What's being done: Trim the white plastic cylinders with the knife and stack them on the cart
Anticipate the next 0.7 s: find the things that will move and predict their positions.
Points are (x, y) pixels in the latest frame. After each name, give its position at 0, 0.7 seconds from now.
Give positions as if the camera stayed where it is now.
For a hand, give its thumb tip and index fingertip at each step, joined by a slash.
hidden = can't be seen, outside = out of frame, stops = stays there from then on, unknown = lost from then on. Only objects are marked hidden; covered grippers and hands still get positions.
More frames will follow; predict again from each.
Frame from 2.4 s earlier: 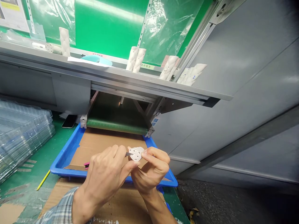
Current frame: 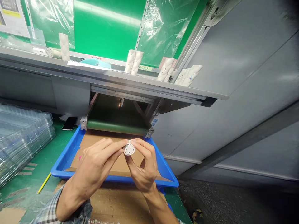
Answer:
pink utility knife: (97, 154) (95, 161)

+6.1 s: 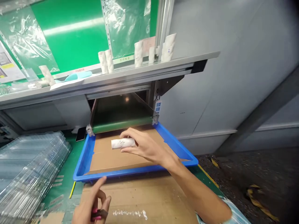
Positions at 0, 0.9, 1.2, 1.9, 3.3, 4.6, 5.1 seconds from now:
pink utility knife: hidden (115, 148) (114, 149) (113, 150) (118, 153) (104, 154) (104, 154)
white plastic cylinder: (123, 143) (132, 139) (131, 141) (131, 142) (129, 143) (131, 151) (130, 150)
right hand: (120, 151)/(119, 139) (135, 144)/(134, 133) (135, 146)/(133, 135) (135, 148)/(132, 135) (132, 147)/(129, 137) (133, 154)/(123, 147) (133, 155)/(122, 145)

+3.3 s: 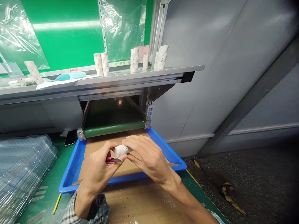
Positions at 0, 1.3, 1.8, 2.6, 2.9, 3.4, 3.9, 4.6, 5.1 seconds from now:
pink utility knife: (111, 161) (96, 162) (96, 162) (98, 165) (99, 165) (104, 168) (107, 170) (101, 157) (95, 161)
white plastic cylinder: (122, 150) (124, 159) (123, 157) (126, 155) (127, 155) (127, 156) (128, 156) (126, 152) (127, 151)
left hand: (123, 154)/(119, 147) (128, 163)/(112, 163) (126, 161)/(112, 164) (127, 159)/(115, 163) (127, 158)/(115, 164) (128, 160)/(119, 168) (131, 160)/(125, 167) (115, 152)/(117, 150) (116, 156)/(122, 143)
right hand: (126, 153)/(123, 144) (126, 161)/(116, 154) (127, 162)/(116, 152) (127, 158)/(122, 147) (128, 156)/(126, 149) (128, 157)/(129, 150) (130, 161)/(132, 152) (126, 155)/(121, 143) (129, 153)/(123, 143)

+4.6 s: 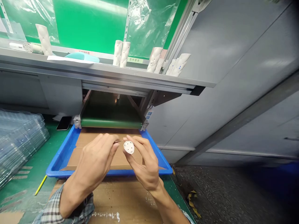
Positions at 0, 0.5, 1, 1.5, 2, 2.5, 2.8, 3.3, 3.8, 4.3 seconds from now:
pink utility knife: (103, 146) (97, 150) (96, 151) (96, 151) (110, 144) (109, 155) (121, 169) (106, 149) (99, 154) (100, 156)
white plastic cylinder: (129, 147) (130, 146) (129, 145) (128, 146) (130, 147) (127, 155) (134, 147) (131, 145) (128, 148) (128, 149)
left hand: (119, 145)/(119, 143) (120, 149)/(128, 138) (118, 150)/(128, 138) (117, 150)/(128, 140) (116, 145)/(120, 134) (128, 153)/(139, 150) (132, 164)/(143, 164) (119, 144)/(113, 152) (130, 153)/(113, 154) (130, 153)/(115, 160)
right hand: (126, 150)/(126, 137) (130, 148)/(129, 138) (130, 148)/(127, 138) (130, 149)/(127, 138) (129, 151)/(131, 136) (129, 153)/(137, 133) (139, 140)/(124, 132) (125, 149)/(126, 138) (125, 152)/(125, 141) (125, 151)/(126, 142)

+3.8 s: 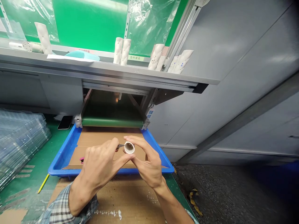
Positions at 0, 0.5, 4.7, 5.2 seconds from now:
left hand: (131, 152)/(114, 153) (131, 152)/(117, 159) unknown
right hand: (126, 151)/(127, 140) (126, 150)/(127, 141) (113, 147)/(109, 143) (116, 97)/(117, 96)

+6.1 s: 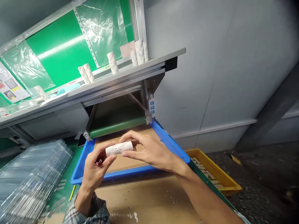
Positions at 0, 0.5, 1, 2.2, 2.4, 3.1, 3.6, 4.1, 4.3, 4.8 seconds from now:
pink utility knife: (99, 162) (104, 153) (102, 152) (101, 154) (103, 147) (99, 154) (99, 154) (98, 154) (98, 153) (104, 151)
white plastic cylinder: (119, 149) (122, 139) (114, 140) (114, 141) (115, 138) (112, 141) (112, 141) (112, 142) (112, 142) (110, 140)
left hand: (115, 154)/(113, 144) (119, 147)/(119, 140) (116, 148)/(116, 139) (117, 150)/(117, 139) (110, 146)/(109, 132) (117, 149)/(114, 141) (118, 149)/(115, 140) (118, 150)/(115, 140) (118, 149)/(115, 141) (114, 147)/(114, 138)
right hand: (122, 154)/(120, 145) (125, 146)/(122, 138) (123, 146)/(117, 137) (127, 147)/(117, 138) (124, 143)/(119, 135) (125, 146)/(119, 140) (125, 146)/(119, 140) (126, 148)/(119, 141) (126, 148)/(120, 141) (122, 146)/(119, 131)

